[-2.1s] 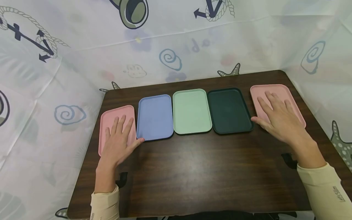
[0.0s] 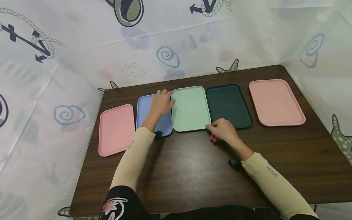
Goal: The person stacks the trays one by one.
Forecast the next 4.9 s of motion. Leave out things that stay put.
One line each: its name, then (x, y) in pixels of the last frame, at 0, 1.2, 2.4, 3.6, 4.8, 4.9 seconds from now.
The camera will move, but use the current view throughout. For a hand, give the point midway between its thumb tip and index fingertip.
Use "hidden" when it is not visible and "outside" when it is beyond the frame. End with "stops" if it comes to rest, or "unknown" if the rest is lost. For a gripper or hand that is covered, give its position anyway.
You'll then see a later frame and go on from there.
light green tray: (191, 109) (191, 105) (190, 102) stops
dark green tray: (229, 107) (229, 107) (229, 107) (228, 107) (229, 113) (225, 117)
left hand: (169, 97) (169, 92) (169, 89) (213, 128) (204, 132) (200, 135)
right hand: (203, 130) (202, 125) (201, 123) (241, 103) (242, 112) (238, 115)

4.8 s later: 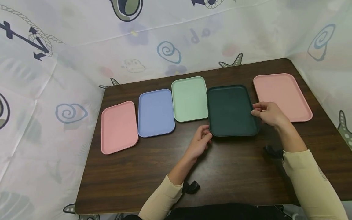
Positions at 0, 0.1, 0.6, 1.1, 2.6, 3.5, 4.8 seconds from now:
dark green tray: (232, 111) (228, 114) (205, 130) (199, 128) (195, 112) (193, 105) (192, 98)
left hand: (206, 130) (202, 133) (182, 149) (178, 146) (175, 131) (175, 126) (173, 115)
right hand: (246, 109) (242, 112) (219, 126) (212, 124) (209, 114) (207, 106) (205, 103)

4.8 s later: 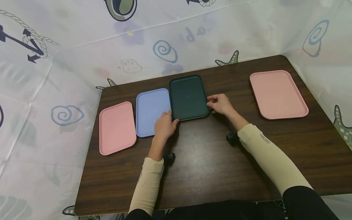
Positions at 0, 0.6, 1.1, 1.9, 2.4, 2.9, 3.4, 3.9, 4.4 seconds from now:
blue tray: (154, 112) (154, 112) (154, 112) (154, 112) (153, 114) (150, 118) (150, 115) (173, 118) (195, 126)
left hand: (171, 114) (166, 123) (141, 140) (133, 132) (133, 134) (130, 139) (133, 140) (155, 144) (172, 150)
right hand: (202, 102) (204, 99) (175, 122) (167, 124) (167, 125) (165, 127) (170, 124) (194, 129) (214, 141)

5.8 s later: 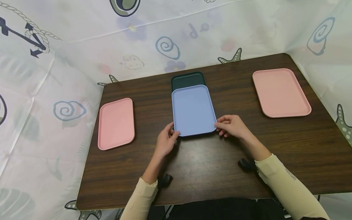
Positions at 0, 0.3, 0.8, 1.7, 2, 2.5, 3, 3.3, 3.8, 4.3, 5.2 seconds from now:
blue tray: (194, 111) (195, 107) (197, 101) (195, 95) (195, 94) (196, 94) (188, 91) stops
left hand: (172, 127) (171, 123) (171, 117) (170, 110) (170, 109) (170, 109) (170, 115) (155, 125) (100, 139) (95, 144) (108, 150)
right hand: (211, 124) (210, 121) (208, 115) (206, 108) (206, 107) (206, 106) (206, 106) (198, 108) (159, 133) (142, 131) (143, 129)

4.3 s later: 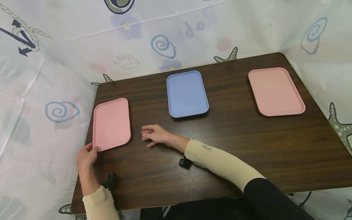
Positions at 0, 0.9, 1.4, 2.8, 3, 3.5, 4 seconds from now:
pink tray: (112, 124) (117, 128) (123, 132) (186, 118) (191, 118) (191, 115) (190, 109)
left hand: (90, 145) (103, 151) (109, 155) (165, 139) (169, 137) (169, 130) (170, 127)
right hand: (138, 132) (139, 130) (140, 131) (205, 132) (208, 132) (209, 129) (207, 122)

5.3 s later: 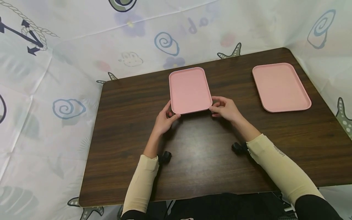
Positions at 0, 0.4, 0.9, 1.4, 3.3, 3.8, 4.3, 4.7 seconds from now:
pink tray: (281, 87) (281, 87) (281, 87) (281, 87) (282, 86) (283, 86) (277, 83) (252, 88)
left hand: (171, 107) (171, 106) (171, 108) (176, 122) (258, 105) (257, 101) (248, 100) (222, 108)
right hand: (205, 103) (206, 102) (206, 102) (212, 108) (306, 98) unknown

